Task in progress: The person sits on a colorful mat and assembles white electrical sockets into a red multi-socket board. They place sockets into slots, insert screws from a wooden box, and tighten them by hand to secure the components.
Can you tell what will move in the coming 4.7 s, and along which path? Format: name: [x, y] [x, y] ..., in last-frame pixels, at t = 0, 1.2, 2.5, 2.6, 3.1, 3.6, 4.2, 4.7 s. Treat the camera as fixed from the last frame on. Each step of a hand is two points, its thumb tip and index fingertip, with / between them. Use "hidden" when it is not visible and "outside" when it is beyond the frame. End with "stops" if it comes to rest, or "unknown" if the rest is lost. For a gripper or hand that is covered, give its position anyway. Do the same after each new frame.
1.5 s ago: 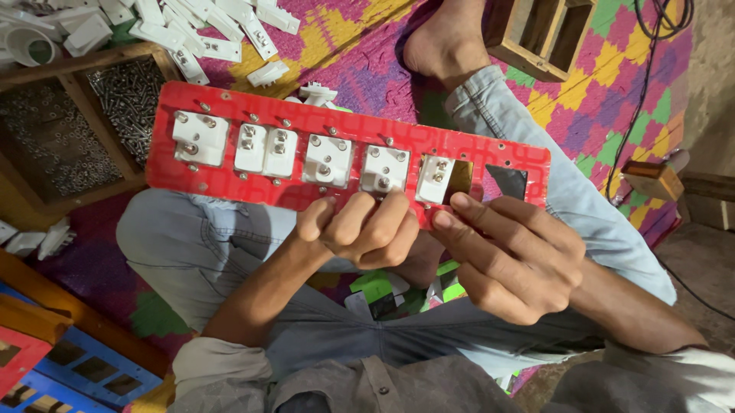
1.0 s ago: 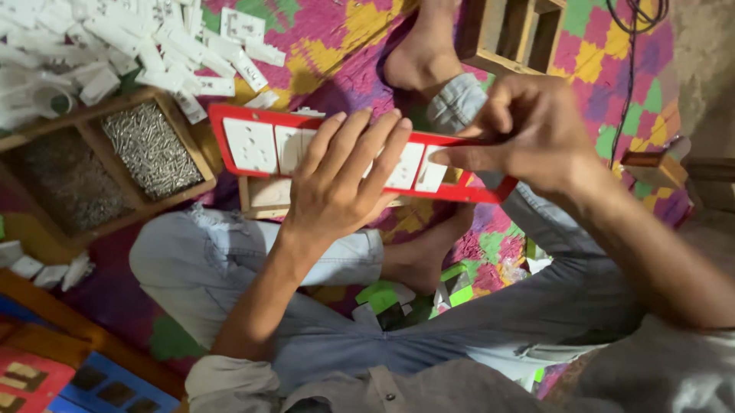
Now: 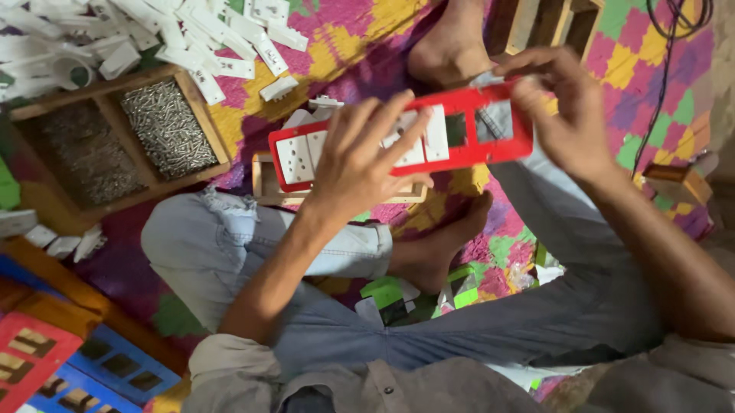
red socket board with white sockets: [400, 139] [213, 49] [89, 76] [80, 88] [86, 126] [104, 103] [144, 74] [203, 51]
wooden two-compartment box of screws: [124, 142] [124, 142] [117, 157] [124, 149] [142, 122] outside [366, 41] [370, 29]
left hand: [429, 185]/[423, 112] [134, 62]/[211, 5] outside/[65, 7] outside/[95, 37] outside/[55, 60] [6, 143]/[168, 106] [52, 112]/[177, 51] [128, 59]/[201, 7]
right hand: [512, 87]/[509, 66] [354, 21]/outside [329, 89]/[345, 63] [312, 99]/[328, 73] [260, 136]/[278, 117] [355, 54]/[379, 49] [364, 107]/[385, 109] [324, 36]/[320, 17]

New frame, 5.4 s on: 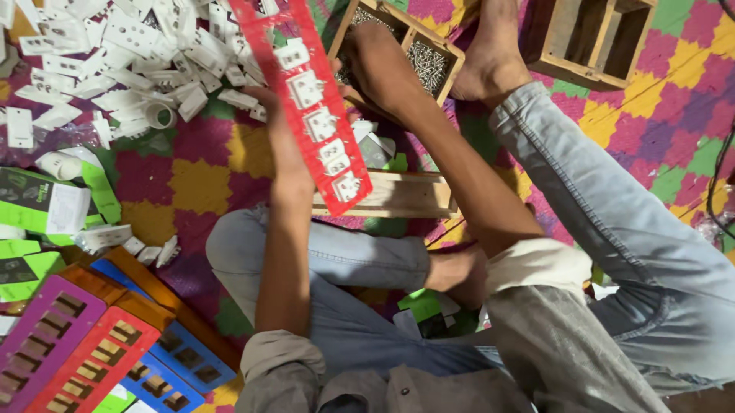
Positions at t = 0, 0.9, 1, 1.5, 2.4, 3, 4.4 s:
red socket board with white sockets: [304, 92] [367, 105] [366, 107] [369, 108] [368, 110] [367, 111] [362, 113]
left hand: [248, 90]/[319, 64] [319, 96]/[375, 89] [318, 97]/[377, 89] [323, 100]/[377, 93] [316, 103]/[377, 91] [317, 102]/[375, 93] [314, 108]/[368, 93]
right hand: [356, 51]/[358, 45] [403, 85]/[403, 71] [401, 85]/[399, 74] [393, 84]/[396, 73] [391, 87]/[391, 75] [386, 87]/[394, 76] [385, 86]/[389, 76]

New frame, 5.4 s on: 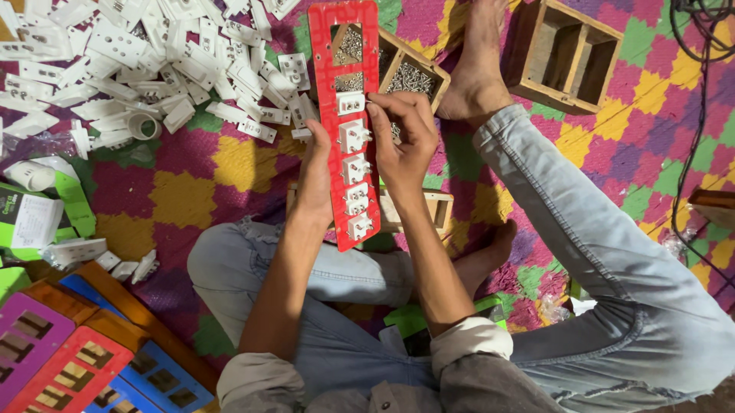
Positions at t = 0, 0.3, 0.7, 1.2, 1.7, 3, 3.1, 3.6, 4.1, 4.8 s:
red socket board with white sockets: [350, 130] [351, 130] [353, 130] [352, 129] [341, 125] [286, 110] [285, 110] [283, 110] [284, 110] [331, 123]
left hand: [307, 123]/[354, 108] [316, 124]/[358, 110] [335, 129]/[353, 99] [334, 129]/[350, 98] [308, 120]/[347, 101] [237, 107]/[290, 82] [237, 108]/[289, 84] [236, 108]/[281, 82] [238, 107]/[282, 81] [289, 110]/[335, 99]
right hand: [370, 106]/[375, 96] [372, 106]/[379, 96] [376, 103]/[381, 99] [381, 102]/[387, 104] [387, 110]/[385, 103] [355, 93]/[350, 85] [352, 92]/[347, 84] [360, 92]/[350, 83] [358, 92]/[351, 82] [372, 103]/[378, 101]

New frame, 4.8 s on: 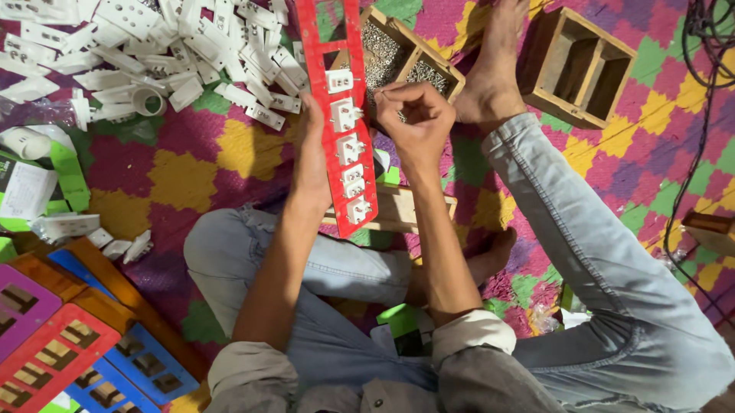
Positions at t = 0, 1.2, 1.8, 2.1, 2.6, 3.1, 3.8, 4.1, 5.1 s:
red socket board with white sockets: [341, 115] [353, 119] [357, 123] [355, 121] [349, 120] [358, 118] [339, 114] stops
left hand: [301, 97]/[347, 91] [321, 97]/[360, 92] [321, 100]/[362, 97] [318, 98]/[363, 95] [311, 98]/[354, 87] [337, 104]/[358, 89] [298, 92]/[345, 79] [297, 92]/[350, 87] [314, 95]/[341, 84]
right hand: [384, 98]/[391, 97] [375, 96]/[382, 84] [370, 96]/[380, 91] [370, 107]/[385, 94] [375, 109]/[380, 92] [379, 87]/[388, 93] [397, 111]/[362, 93] [407, 110]/[375, 83] [380, 113]/[370, 88]

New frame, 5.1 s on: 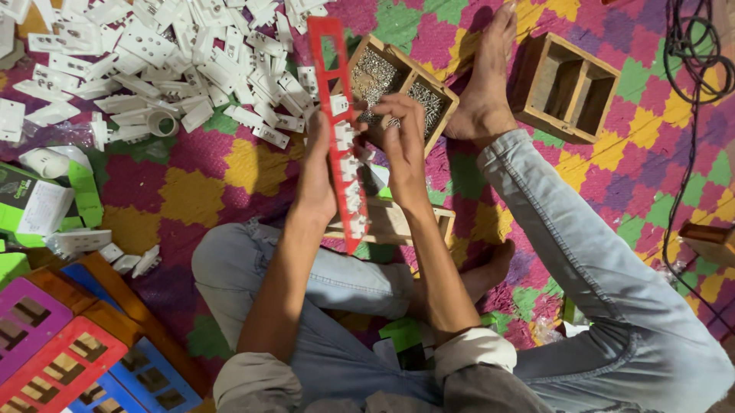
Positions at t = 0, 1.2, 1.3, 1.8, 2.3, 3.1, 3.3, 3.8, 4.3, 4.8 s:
red socket board with white sockets: [340, 135] [349, 150] [348, 150] [348, 149] [348, 150] [351, 149] [354, 150] stops
left hand: [317, 116]/[342, 106] [352, 124]/[337, 115] [352, 125]/[338, 116] [351, 124]/[336, 111] [353, 124]/[337, 112] [362, 128]/[342, 121] [366, 131]/[346, 124] stops
right hand: [379, 131]/[370, 109] [413, 127]/[416, 122] [415, 128]/[416, 123] [418, 130]/[418, 124] [423, 129]/[428, 127] [396, 134]/[391, 128] [386, 133]/[381, 128] [380, 133]/[383, 129] [379, 137]/[378, 133] [378, 137]/[380, 134]

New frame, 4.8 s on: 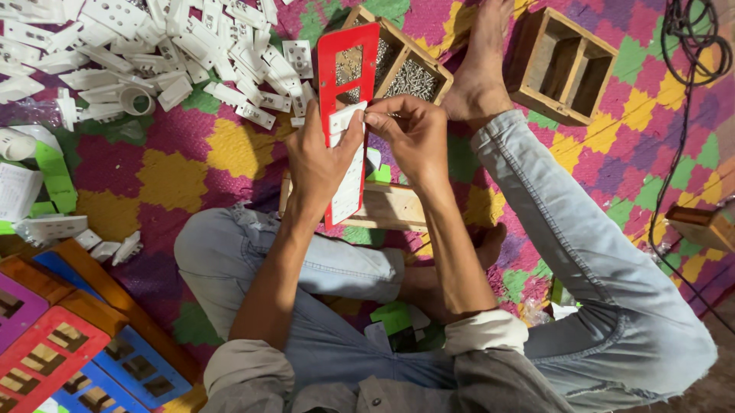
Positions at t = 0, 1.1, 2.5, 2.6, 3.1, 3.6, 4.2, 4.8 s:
red socket board with white sockets: [347, 130] [342, 128] [335, 125] [334, 126] [329, 144] [325, 157] [320, 164] [324, 164]
left hand: [358, 114]/[340, 105] [354, 112]/[338, 105] [346, 109]/[328, 105] [345, 107]/[327, 104] [341, 112]/[328, 101] [338, 119]/[329, 117] [330, 120]/[326, 118] [336, 124]/[331, 124]
right hand: [369, 116]/[371, 114] [365, 114]/[367, 111] [358, 115]/[364, 107] [356, 115]/[361, 104] [358, 130]/[358, 113] [349, 129]/[354, 122] [354, 134]/[353, 122] [362, 137]/[357, 125]

